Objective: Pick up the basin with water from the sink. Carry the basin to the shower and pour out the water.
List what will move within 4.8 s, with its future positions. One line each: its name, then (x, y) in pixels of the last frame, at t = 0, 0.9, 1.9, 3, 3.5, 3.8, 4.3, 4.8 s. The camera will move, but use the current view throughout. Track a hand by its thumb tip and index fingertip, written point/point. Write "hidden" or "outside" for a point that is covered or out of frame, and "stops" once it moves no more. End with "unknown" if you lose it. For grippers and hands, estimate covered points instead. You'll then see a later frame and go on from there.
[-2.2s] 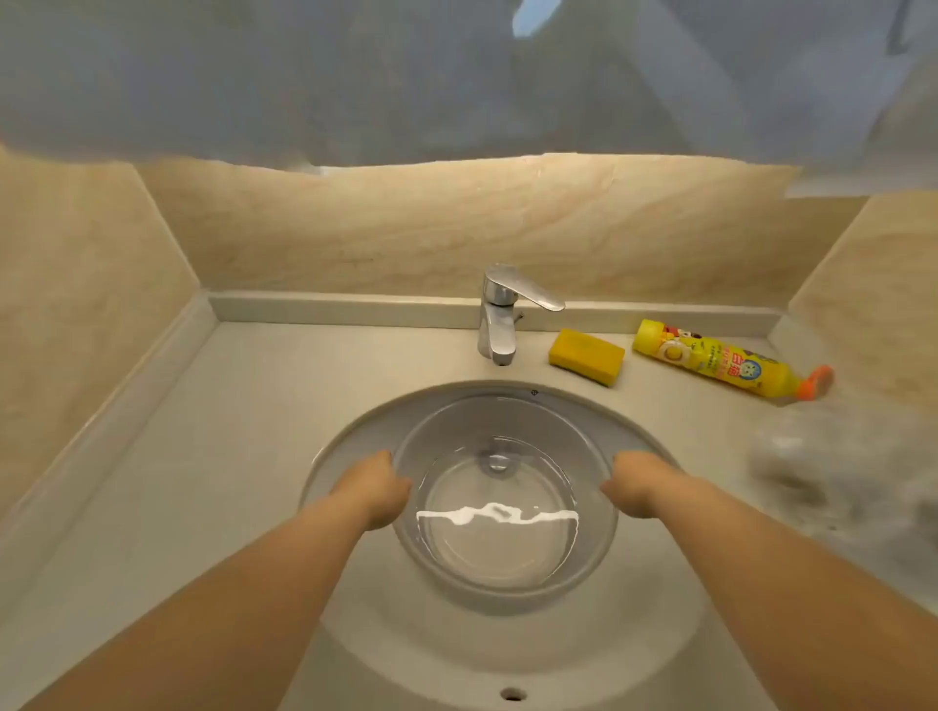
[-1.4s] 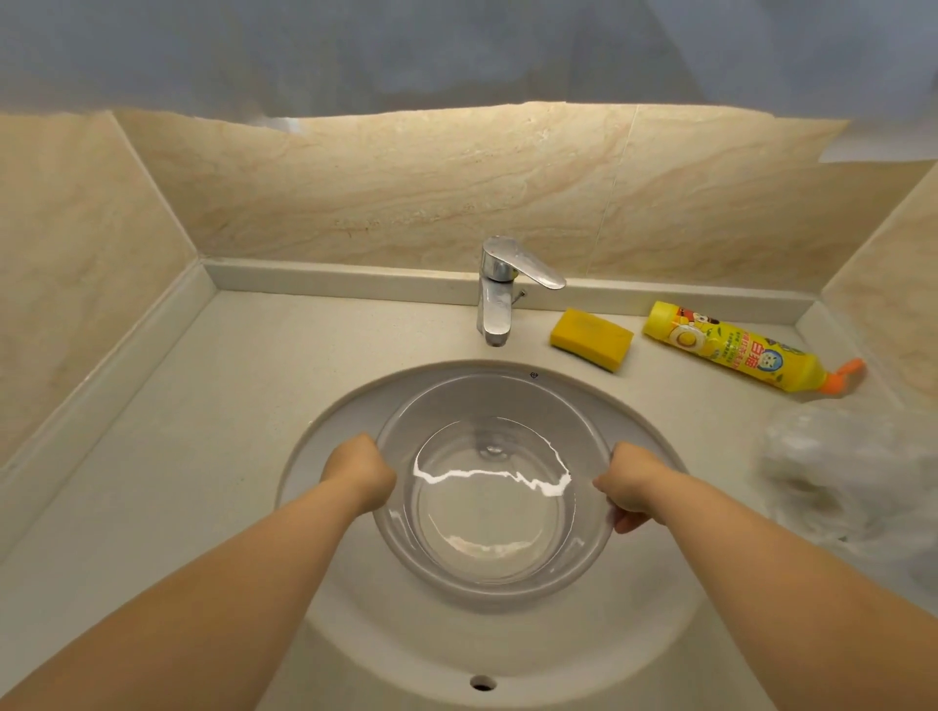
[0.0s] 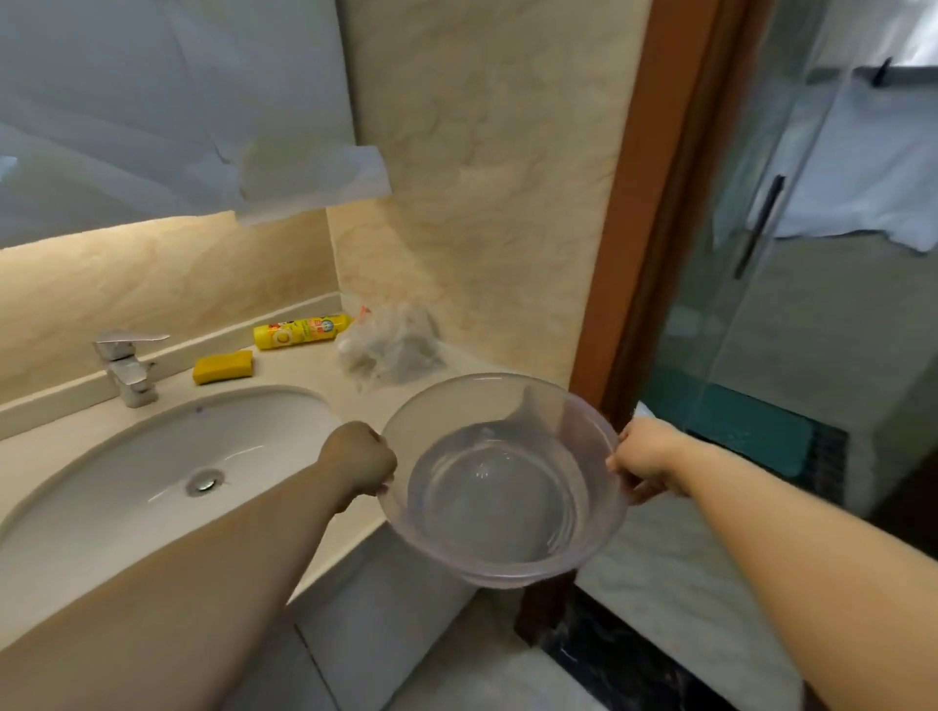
clear plastic basin: (503, 481) (838, 449) (869, 328) (866, 275) (813, 256) (778, 252) (733, 269) (699, 321)
left hand: (380, 463)/(385, 473) (724, 402)/(717, 407) (794, 306)/(793, 314) (813, 266)/(815, 272) (776, 254)/(773, 257) (749, 250)/(752, 252) (714, 268)/(710, 272) (681, 319)/(681, 323)
right hand: (614, 464)/(609, 467) outside outside (922, 276)/(922, 272) (852, 249)/(849, 250) unknown

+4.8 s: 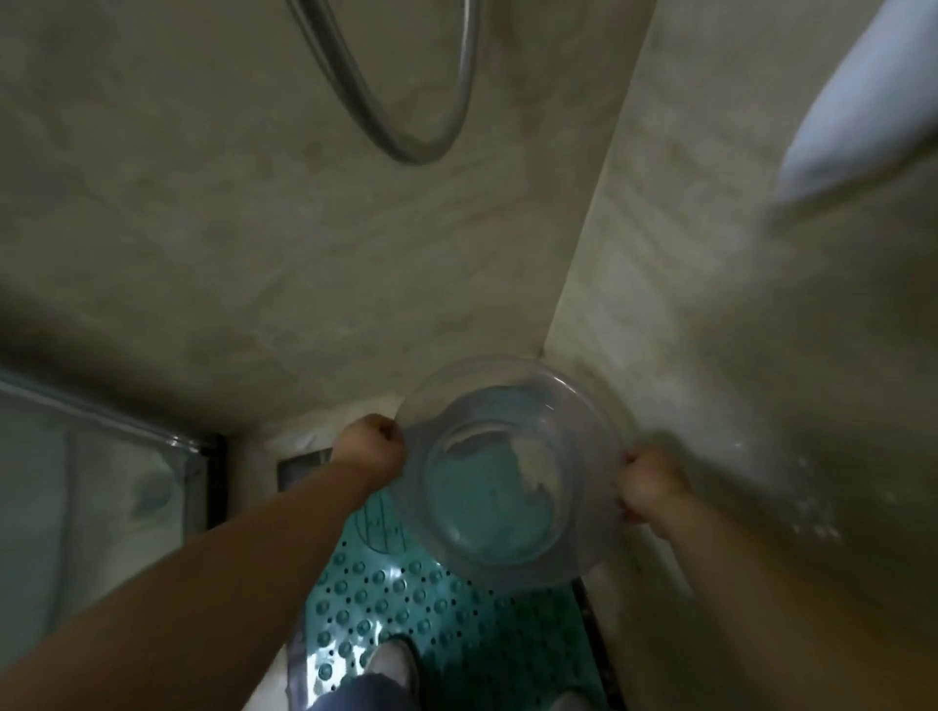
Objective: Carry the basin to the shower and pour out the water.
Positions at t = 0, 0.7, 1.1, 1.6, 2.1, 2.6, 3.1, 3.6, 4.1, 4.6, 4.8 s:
clear plastic basin: (510, 472) (512, 465) (517, 460) (518, 455) (516, 450) (516, 451) (516, 448) stops
left hand: (399, 440)/(403, 449) (438, 438)/(439, 437) (443, 432)/(442, 430) (445, 420)/(450, 424) (449, 412)/(441, 402) (455, 414)/(443, 402) (457, 414)/(442, 400) (459, 412)/(445, 402) (458, 404)/(445, 399) (458, 398)/(445, 397) (456, 396)/(445, 396)
right hand: (613, 475)/(607, 479) (585, 467)/(585, 468) (588, 466)/(591, 467) (594, 457)/(601, 459) (590, 457)/(591, 456) (586, 456)/(576, 451) (583, 451)/(572, 446) (582, 446)/(571, 443) (583, 443)/(583, 431) (585, 443)/(574, 438) (584, 439)/(575, 433)

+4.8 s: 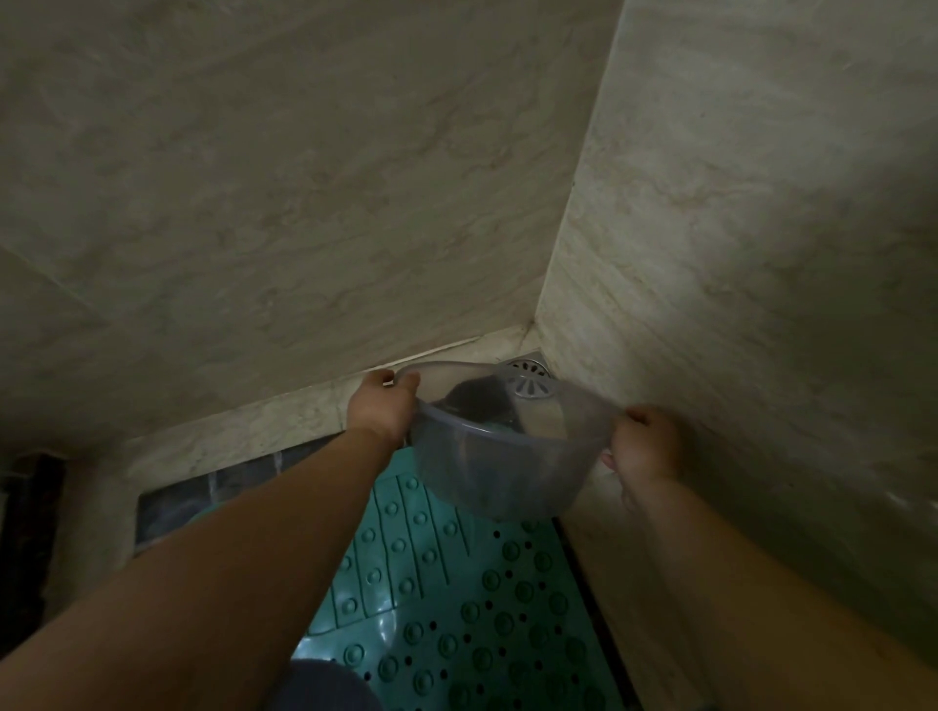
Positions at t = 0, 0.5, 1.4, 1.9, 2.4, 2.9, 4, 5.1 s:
clear plastic basin: (509, 440) (510, 436) (512, 432) (513, 431) (514, 424) (514, 422) (519, 401) (518, 363)
left hand: (413, 369)/(398, 375) (409, 357)/(402, 370) (407, 345)/(407, 360) (411, 343)/(409, 356) (413, 339)/(411, 352) (414, 336)/(424, 374) (441, 360)/(428, 376) (440, 348)/(423, 352)
right hand: (616, 427)/(600, 418) (620, 419)/(600, 419) (625, 396)/(606, 413) (628, 391)/(602, 410) (629, 379)/(609, 386) (629, 376)/(615, 391) (612, 379)/(598, 382) (580, 376)/(595, 373)

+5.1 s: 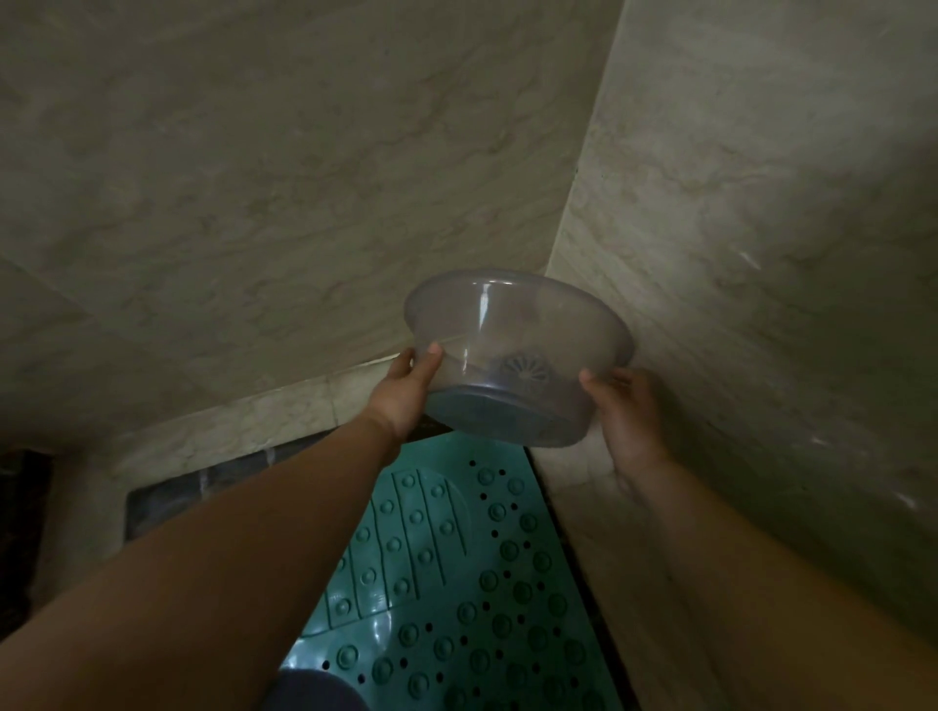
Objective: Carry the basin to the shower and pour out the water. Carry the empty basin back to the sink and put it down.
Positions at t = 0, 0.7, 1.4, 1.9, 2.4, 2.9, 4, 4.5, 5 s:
clear plastic basin: (517, 358) (511, 346) (511, 348) (512, 348) (511, 349) (495, 401) (457, 326) hidden hidden
left hand: (436, 342)/(419, 346) (427, 337)/(424, 354) (423, 333)/(424, 355) (424, 325)/(415, 355) (419, 329)/(415, 355) (359, 330)/(413, 401) (227, 314)/(219, 327) unknown
right hand: (581, 372)/(597, 369) (574, 361)/(600, 341) (576, 355)/(601, 337) (584, 347)/(603, 335) (582, 352)/(602, 338) (622, 342)/(590, 357) (659, 299)/(635, 327) unknown

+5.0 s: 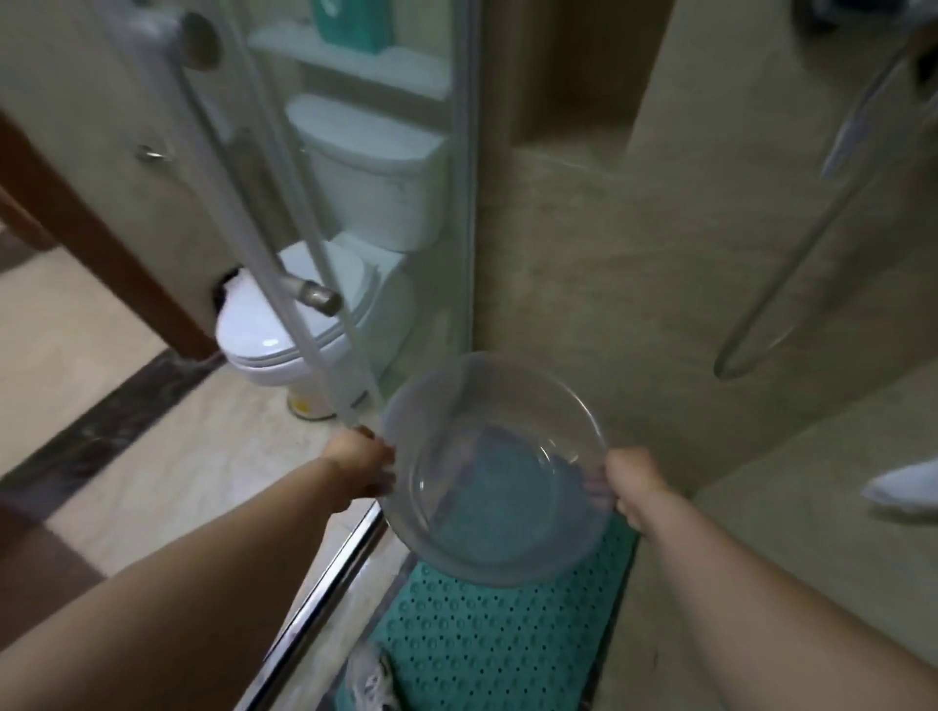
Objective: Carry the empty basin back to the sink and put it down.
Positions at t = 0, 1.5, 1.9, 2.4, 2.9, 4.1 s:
clear plastic basin: (494, 469) outside outside outside outside outside
left hand: (394, 456)/(391, 454) outside outside outside outside outside
right hand: (610, 468)/(591, 469) (30, 175)/(50, 185) outside outside outside outside

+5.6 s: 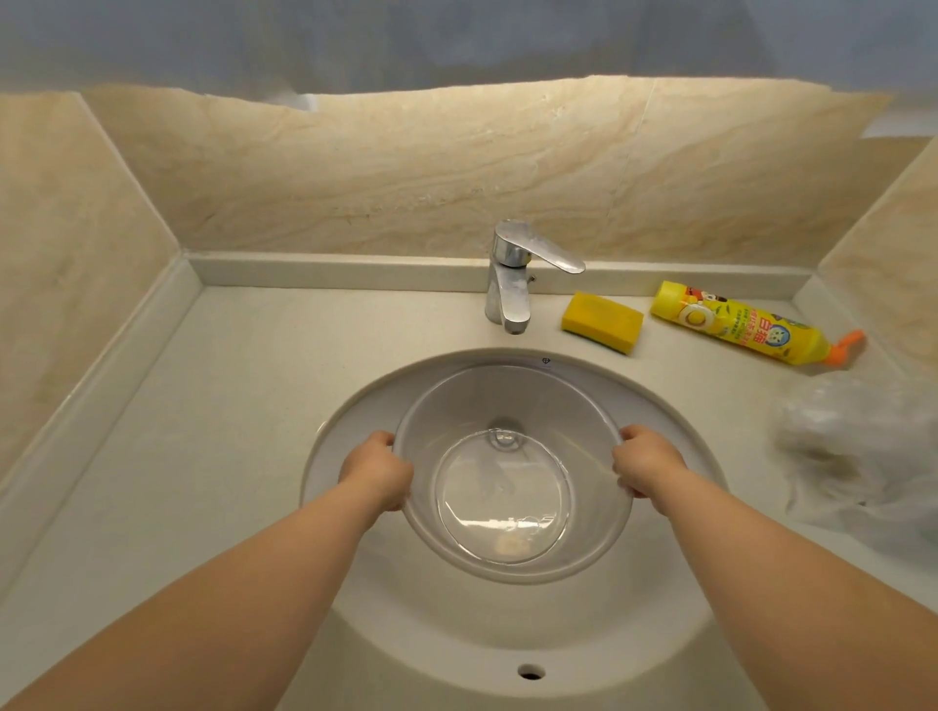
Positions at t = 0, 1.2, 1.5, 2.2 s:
left hand: (397, 467)/(395, 440) (395, 464)/(418, 436) (401, 459)/(418, 425) (415, 455)/(396, 424)

